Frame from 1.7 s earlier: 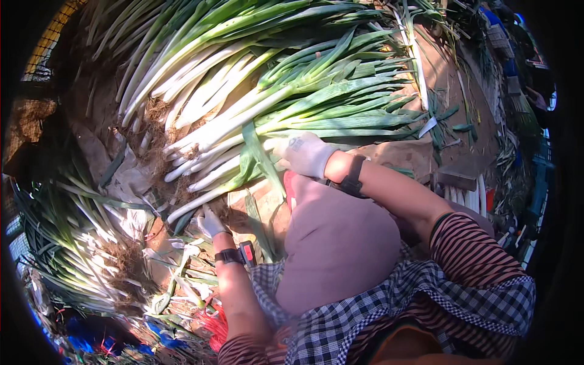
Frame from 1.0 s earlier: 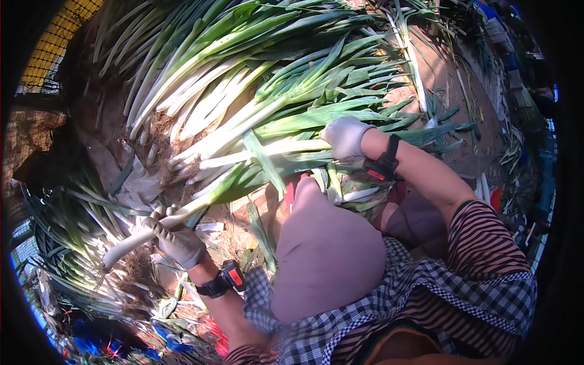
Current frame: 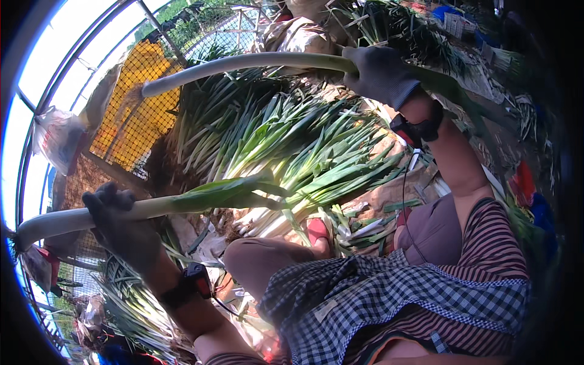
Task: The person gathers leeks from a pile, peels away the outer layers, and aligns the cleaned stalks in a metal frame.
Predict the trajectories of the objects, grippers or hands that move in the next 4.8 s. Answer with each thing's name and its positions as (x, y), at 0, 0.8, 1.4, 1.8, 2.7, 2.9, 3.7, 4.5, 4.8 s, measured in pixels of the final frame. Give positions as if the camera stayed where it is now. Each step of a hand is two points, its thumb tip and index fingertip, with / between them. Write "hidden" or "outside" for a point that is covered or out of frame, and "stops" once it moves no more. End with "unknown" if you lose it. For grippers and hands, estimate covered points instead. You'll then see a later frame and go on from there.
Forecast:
thick leek with broad leaves: (178, 203) (270, 218) hidden hidden (497, 220) (492, 213) (493, 216) hidden hidden
long slender leek: (319, 61) (275, 205) hidden hidden (506, 211) (501, 204) (500, 204) hidden hidden
left hand: (84, 201)/(103, 190) (177, 187)/(168, 160) outside (469, 146)/(469, 149) (464, 186)/(475, 175) (463, 181)/(471, 174) (473, 186)/(474, 183) (154, 216)/(166, 212) (215, 249)/(223, 248)
right hand: (348, 71)/(351, 62) (290, 238)/(284, 194) unknown

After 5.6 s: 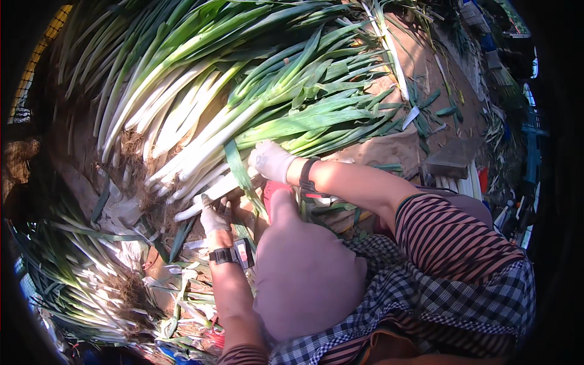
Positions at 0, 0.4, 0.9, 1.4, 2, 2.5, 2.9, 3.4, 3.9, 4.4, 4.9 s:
thick white leek with forked leaves: (251, 171) (281, 164) (452, 305) (520, 273) (449, 229) (395, 245) (390, 250) (393, 258) (398, 269) (397, 278) (395, 269)
strip of leek outer skin: hidden hidden hidden hidden (121, 330) (194, 352) hidden hidden hidden hidden hidden
left hand: (202, 195)/(212, 194) (158, 215)/(160, 199) (385, 322)/(338, 253) (476, 259)/(494, 238) (127, 364)/(118, 359) (192, 360)/(186, 360) (204, 364)/outside (344, 233)/(346, 221) (248, 303)/(225, 300) (351, 281)/(366, 280) (221, 334)/(201, 330)
right hand: (262, 166)/(261, 162) (301, 172)/(295, 152) (466, 277)/(460, 220) (524, 268)/(507, 229) (466, 216)/(474, 189) (416, 229)/(411, 213) (416, 232)/(407, 215) (407, 240)/(404, 219) (406, 252)/(406, 246) (403, 255)/(401, 250) (408, 255)/(407, 249)

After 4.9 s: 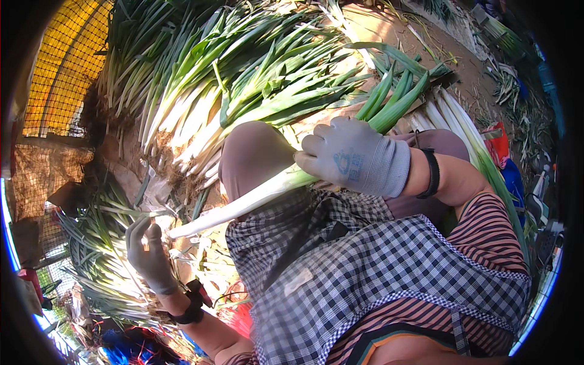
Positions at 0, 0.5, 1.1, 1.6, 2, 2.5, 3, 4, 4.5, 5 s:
thick white leek with forked leaves: (292, 178) (294, 174) (284, 112) (281, 155) (314, 205) (320, 208) (298, 174) outside (516, 166) (454, 183)
leek with curved rooted end: hidden hidden hidden (231, 137) (231, 137) (241, 150) (267, 137) hidden (521, 150) (464, 176)
left hand: (158, 225)/(148, 219) (212, 231)/(212, 227) (136, 294)/(126, 295) (186, 203)/(200, 194) (210, 222)/(218, 221) (217, 224)/(228, 221) (170, 187)/(183, 159) unknown
right hand: (317, 169)/(309, 159) (314, 159)/(315, 155) (342, 104)/(322, 89) (305, 152)/(300, 148) (288, 173)/(288, 163) (256, 148)/(256, 148) (303, 146)/(293, 136) outside (519, 176)/(528, 156) (452, 194)/(466, 185)

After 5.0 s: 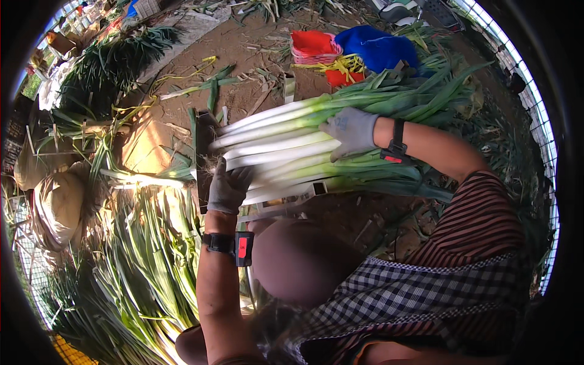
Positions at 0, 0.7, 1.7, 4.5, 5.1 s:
thick white leek with forked leaves: (321, 147) (278, 155) hidden hidden hidden
leek with curved rooted end: (319, 137) (275, 146) hidden hidden hidden
pair of white leeks: hidden hidden (200, 306) outside (351, 55)
left hand: (218, 160)/(234, 158) outside (230, 341)/(233, 336) (37, 139)/(57, 98) (248, 147)/(239, 136)
right hand: (332, 154)/(329, 129) (329, 113)/(319, 104) (199, 307)/(197, 304) outside (390, 73)/(371, 47)

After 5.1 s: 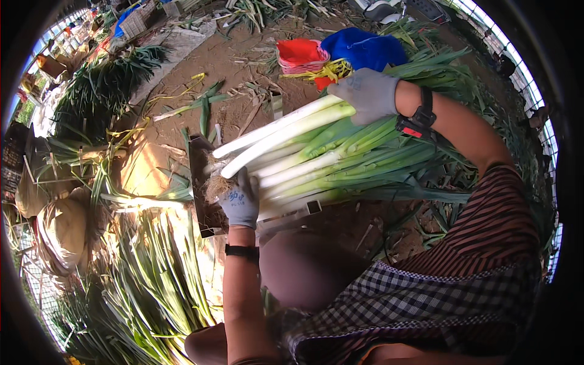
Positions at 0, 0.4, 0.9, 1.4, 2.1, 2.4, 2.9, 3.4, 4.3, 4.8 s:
pair of white leeks: (324, 109) (285, 120) (282, 123) (287, 118) (291, 122) (284, 121) hidden hidden hidden hidden
leek with a bent dangling leaf: hidden hidden hidden hidden hidden hidden outside (191, 333) outside (249, 364)
pair of leeks with bushy roots: hidden hidden hidden hidden hidden hidden hidden (203, 322) (196, 344) (192, 339)
left hand: (252, 178)/(243, 168) (233, 159)/(223, 150) (234, 154)/(224, 145) (255, 140)/(253, 134) (71, 280)/(72, 276) outside (269, 363)/outside (251, 344)/(256, 342) outside outside
right hand: (356, 114)/(341, 92) (309, 131)/(308, 108) (295, 138)/(300, 118) (298, 122)/(295, 110) (306, 113)/(305, 109) (305, 95)/(297, 83) (190, 325)/(174, 313) (191, 318)/(189, 315) (204, 352)/(202, 345) (194, 338)/(190, 336)

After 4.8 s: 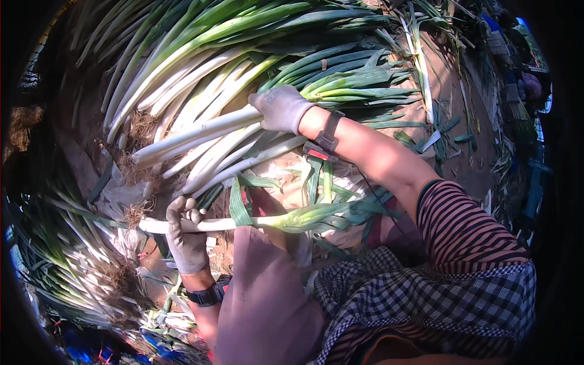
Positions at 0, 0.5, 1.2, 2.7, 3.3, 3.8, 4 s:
leek with a bent dangling leaf: (269, 222) (260, 190) (245, 184) stops
pair of leeks with bushy roots: (255, 113) (288, 134) (258, 223) (264, 178) (269, 179) (265, 177) (260, 182)
leeks with muddy roots: hidden hidden hidden (226, 66) (214, 74) outside hidden
left hand: (166, 217)/(178, 202) (179, 178)/(168, 159) (120, 217)/(131, 194) (186, 197)/(192, 188) (191, 197)/(193, 190) (207, 205)/(221, 205) (205, 198)/(214, 206)
right hand: (267, 120)/(261, 110) (294, 158)/(295, 122) (276, 238)/(280, 221) (228, 113)/(225, 95) (206, 86)/(202, 83) outside unknown

